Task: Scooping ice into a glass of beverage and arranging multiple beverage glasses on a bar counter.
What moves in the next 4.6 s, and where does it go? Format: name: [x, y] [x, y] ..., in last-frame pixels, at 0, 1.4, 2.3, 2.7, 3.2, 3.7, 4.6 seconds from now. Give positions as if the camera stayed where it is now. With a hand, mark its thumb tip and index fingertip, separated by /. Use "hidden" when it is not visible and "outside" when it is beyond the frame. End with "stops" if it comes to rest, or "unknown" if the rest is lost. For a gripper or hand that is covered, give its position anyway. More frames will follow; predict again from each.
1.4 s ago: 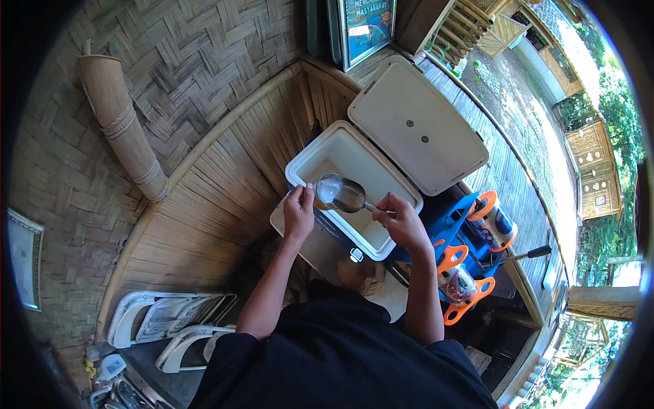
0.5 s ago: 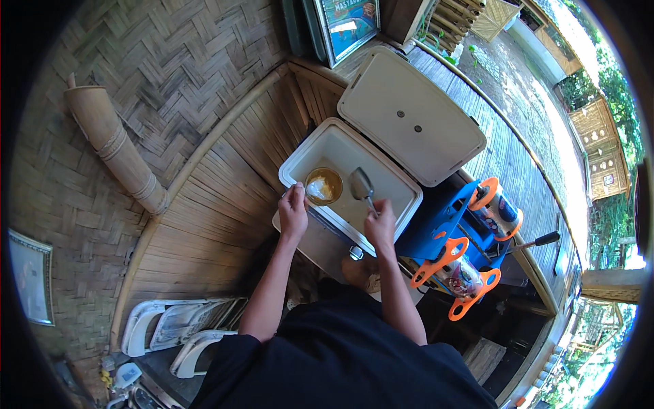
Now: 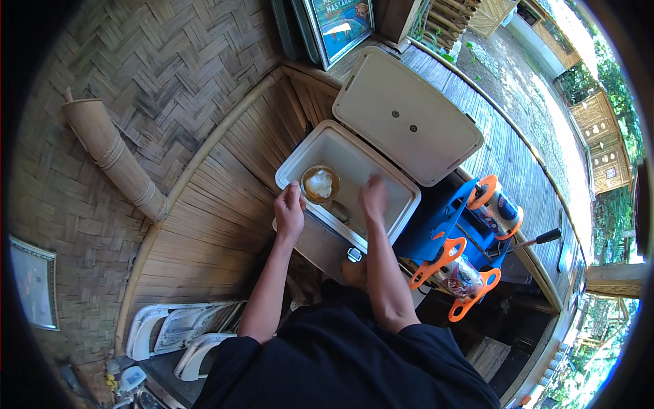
glass mug of tea: [320, 184] [258, 297] [228, 364] [227, 380] [229, 399] outside outside
left hand: [294, 181]/[301, 198] [234, 290]/[245, 302] [220, 362]/[232, 365] [222, 380]/[227, 381] [252, 397]/[253, 394] outside outside
right hand: [369, 181]/[371, 179] [268, 327]/[270, 281] [239, 374]/[217, 349] [242, 383]/[215, 362] [244, 399]/[217, 385] outside outside

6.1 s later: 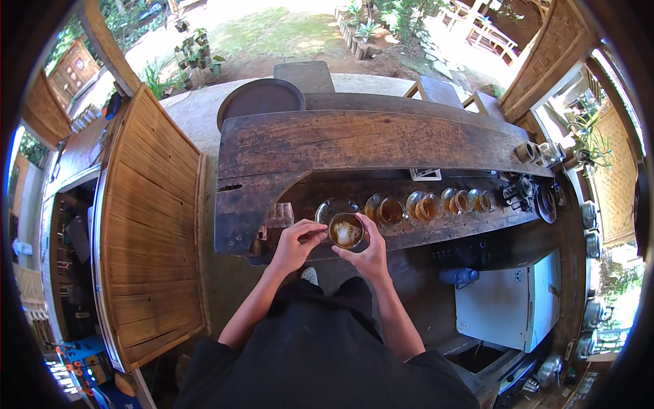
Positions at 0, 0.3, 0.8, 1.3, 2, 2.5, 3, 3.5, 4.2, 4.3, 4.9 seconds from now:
glass mug of tea: [346, 231] [340, 217] [341, 219] [337, 217] [337, 217] [337, 217] [337, 217] [337, 217] hidden hidden hidden
glass mug of tea: [389, 212] [389, 212] [389, 212] [389, 212] [389, 212] [388, 216] [358, 272] [254, 355] outside outside outside
left hand: [324, 237]/[325, 228] [320, 223]/[320, 216] [322, 226]/[322, 219] [322, 223]/[320, 215] [375, 226]/[379, 220] [376, 238]/[376, 233] [337, 286]/[334, 278] [275, 356]/[239, 360] [187, 405]/outside [177, 405]/outside outside
right hand: [335, 248]/[357, 214] [332, 234]/[349, 202] [334, 236]/[349, 207] [335, 240]/[359, 204] [379, 232]/[401, 196] [384, 232]/[393, 198] [364, 288]/[350, 252] [269, 367]/[235, 346] outside outside outside/[125, 407]

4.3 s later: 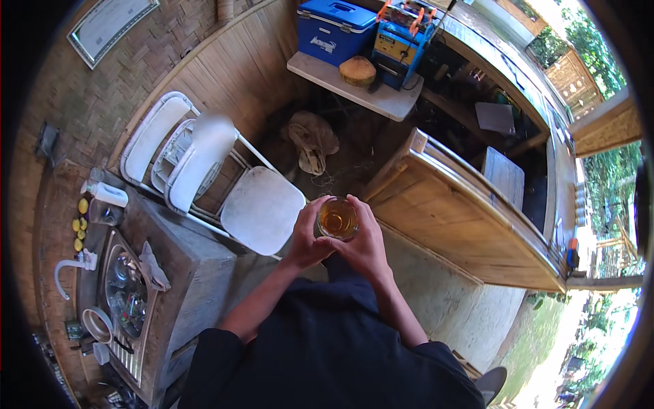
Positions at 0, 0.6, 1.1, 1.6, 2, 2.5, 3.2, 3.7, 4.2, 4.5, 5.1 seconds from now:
glass mug of tea: [337, 219] [329, 100] [306, 57] [311, 42] [322, 28] [321, 17] [316, 15] [314, 9] [306, 7] stops
metal ice scoop: hidden hidden hidden hidden hidden hidden [325, 10] [323, 67] [325, 62] [335, 40] [320, 48]
blue cooler lid with white underside: [338, 12] [338, 12] [338, 12] [338, 12] [338, 12] [335, 19] outside outside stops
left hand: [348, 240]/[327, 199] [342, 114]/[320, 88] [318, 67]/[299, 50] [322, 49]/[304, 35] [332, 34]/[314, 24] [332, 23]/[314, 14] [328, 21]/[309, 14] [324, 14]/[306, 7] [316, 10]/[297, 7] stops
right hand: [321, 242]/[349, 197] [354, 98]/[361, 89] [336, 55]/[336, 57] [323, 35]/[316, 43] [335, 20]/[326, 29] [326, 35]/[334, 16] outside [341, 73]/[341, 76] [335, 68]/[340, 72] [340, 46]/[342, 49] [330, 55]/[330, 58]

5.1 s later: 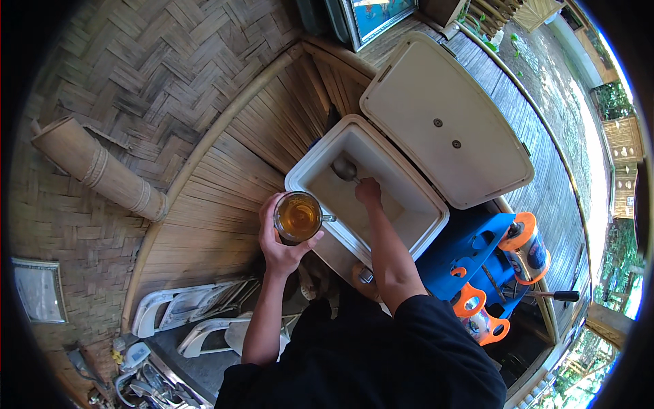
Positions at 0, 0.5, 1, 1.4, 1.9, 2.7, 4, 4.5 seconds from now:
glass mug of tea: [297, 217] [296, 218] [300, 226] [303, 224] [314, 226] [338, 230] [348, 211] [356, 208]
metal ice scoop: [345, 169] [347, 159] [353, 158] [351, 167] [363, 217] [367, 261] [371, 219] [375, 235]
left hand: [317, 233]/[280, 195] [314, 234]/[276, 198] [320, 242]/[287, 204] [320, 241]/[286, 203] [329, 242]/[296, 206] [355, 245]/[336, 208] [360, 230]/[337, 188] [368, 230]/[347, 185]
right hand: [358, 183]/[358, 185] [363, 174]/[362, 176] [372, 172]/[369, 175] [373, 186]/[368, 189] [403, 231]/[394, 235] [416, 257]/[412, 249] [378, 218]/[381, 216] [406, 203]/[412, 190]

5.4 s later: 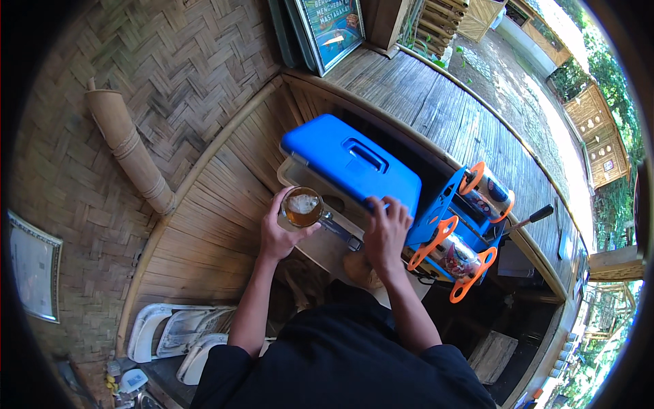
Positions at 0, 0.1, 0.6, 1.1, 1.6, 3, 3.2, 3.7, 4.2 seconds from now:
glass mug of tea: [302, 208] [299, 215] [271, 268] [235, 324] [218, 367] outside outside outside outside
blue cooler lid with white underside: [354, 164] [351, 174] [346, 186] stops
left hand: [316, 226]/[292, 187] [315, 233]/[290, 195] [288, 282]/[258, 249] [255, 333]/[218, 313] [240, 370]/[205, 372] outside outside outside outside
right hand: [373, 216]/[372, 199] [362, 229]/[360, 215] [299, 272]/[299, 267] [257, 319]/[258, 318] [228, 355]/[230, 353] outside outside outside outside

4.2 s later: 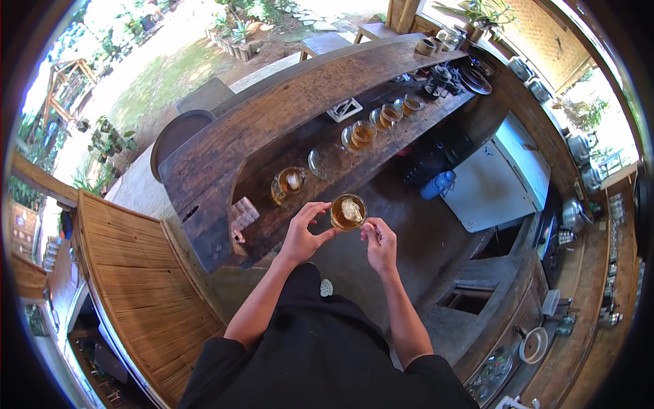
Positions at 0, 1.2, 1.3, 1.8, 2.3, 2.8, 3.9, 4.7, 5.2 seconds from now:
glass mug of tea: [348, 212] [331, 164] [330, 164] [328, 157] stops
glass mug of tea: [362, 134] [362, 134] [362, 134] [362, 134] [362, 134] [362, 134] [360, 139] [344, 178] [310, 353]
left hand: [338, 234]/[332, 206] [319, 173]/[313, 157] [318, 173]/[311, 157] [319, 159]/[315, 154] [326, 273]/[324, 273] [311, 323]/[309, 322] [370, 155]/[358, 149] [338, 205]/[329, 201] [322, 364]/[314, 365]
right hand: [365, 224]/[362, 226] [346, 170]/[346, 171] [346, 170]/[346, 172] [357, 158]/[359, 154] [348, 265]/[347, 263] [326, 291]/[325, 287] [365, 154]/[357, 125] [360, 193]/[329, 163] [333, 348]/[291, 353]

